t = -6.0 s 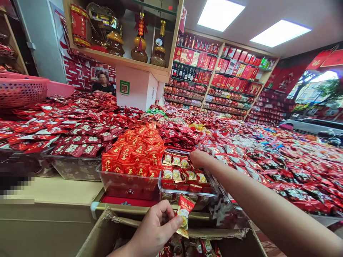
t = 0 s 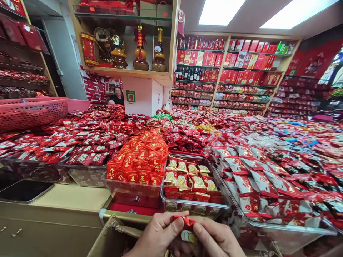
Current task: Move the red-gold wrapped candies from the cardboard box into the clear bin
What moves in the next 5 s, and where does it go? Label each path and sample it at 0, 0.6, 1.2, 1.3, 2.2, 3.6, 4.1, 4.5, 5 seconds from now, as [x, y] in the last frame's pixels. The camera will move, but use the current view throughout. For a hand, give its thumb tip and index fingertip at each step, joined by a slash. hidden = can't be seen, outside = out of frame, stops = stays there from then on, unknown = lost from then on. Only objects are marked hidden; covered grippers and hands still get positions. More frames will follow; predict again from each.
red-gold wrapped candy: [186, 230] [190, 216] [183, 227] [181, 228] [188, 178] hidden hidden hidden hidden
red-gold wrapped candy: hidden hidden hidden hidden hidden hidden [181, 248] [187, 238] [192, 231]
left hand: [185, 216]/[192, 215] [183, 213]/[190, 220] [188, 229]/[183, 198] [189, 230]/[183, 198] [182, 219]/[183, 211] [187, 235]/[189, 231] outside/[201, 236] [190, 244]/[189, 222] [186, 219]/[187, 203]

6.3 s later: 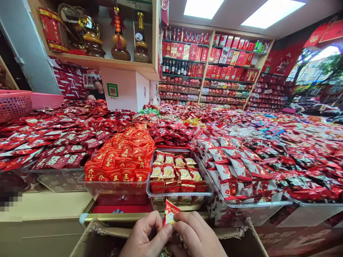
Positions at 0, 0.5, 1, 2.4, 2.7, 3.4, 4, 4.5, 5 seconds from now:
red-gold wrapped candy: [170, 215] [188, 158] hidden hidden hidden hidden hidden hidden hidden
red-gold wrapped candy: hidden hidden hidden hidden outside [170, 226] [172, 215] [179, 158] hidden
left hand: [172, 223]/[159, 237] [167, 225]/[171, 245] [172, 230]/[175, 250] [174, 223]/[174, 233] [150, 214]/[178, 226] [165, 208]/[176, 208] [159, 214]/[172, 203] [161, 216]/[176, 212] [164, 218]/[178, 218]
right hand: [176, 238]/[171, 227] [192, 164]/[190, 167] [192, 160]/[191, 162] unknown

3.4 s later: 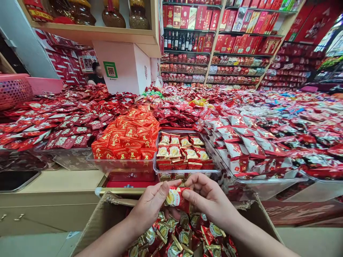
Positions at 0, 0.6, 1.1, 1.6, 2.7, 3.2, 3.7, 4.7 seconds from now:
red-gold wrapped candy: [176, 198] [178, 189] [183, 138] hidden hidden hidden hidden hidden
left hand: [171, 182]/[182, 183] [165, 188]/[177, 178] [167, 189]/[182, 186] [170, 191]/[184, 191] [170, 190]/[184, 194] [168, 185]/[179, 192] [177, 195]/[180, 192] [177, 188]/[176, 187]
right hand: [184, 191]/[187, 191] [183, 207]/[178, 198] [189, 136]/[186, 138] [190, 142]/[188, 142] [190, 144]/[185, 139] [164, 249]/[168, 250] [158, 244]/[163, 248] [183, 188]/[185, 178]

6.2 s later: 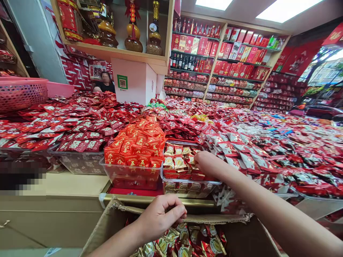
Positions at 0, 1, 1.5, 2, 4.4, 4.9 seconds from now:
left hand: [187, 208]/[185, 220] [187, 203]/[185, 215] [187, 202]/[185, 213] [180, 195]/[189, 204] [180, 192]/[187, 207] [182, 194]/[189, 209]
right hand: [199, 163]/[198, 166] [197, 180]/[196, 187] unknown

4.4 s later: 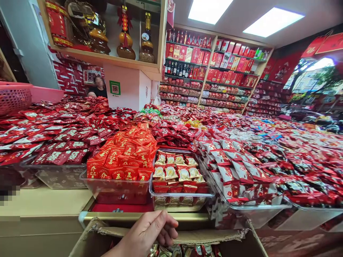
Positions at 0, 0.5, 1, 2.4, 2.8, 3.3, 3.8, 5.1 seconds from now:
red-gold wrapped candy: hidden hidden hidden [175, 225] [177, 221] [177, 224] [176, 221] [187, 160]
left hand: [168, 212]/[178, 228] [171, 214]/[179, 230] [174, 224]/[180, 230] [177, 223]/[177, 216] [170, 208]/[176, 208] [169, 219]/[171, 207] [172, 216]/[168, 198] [170, 213]/[176, 227]

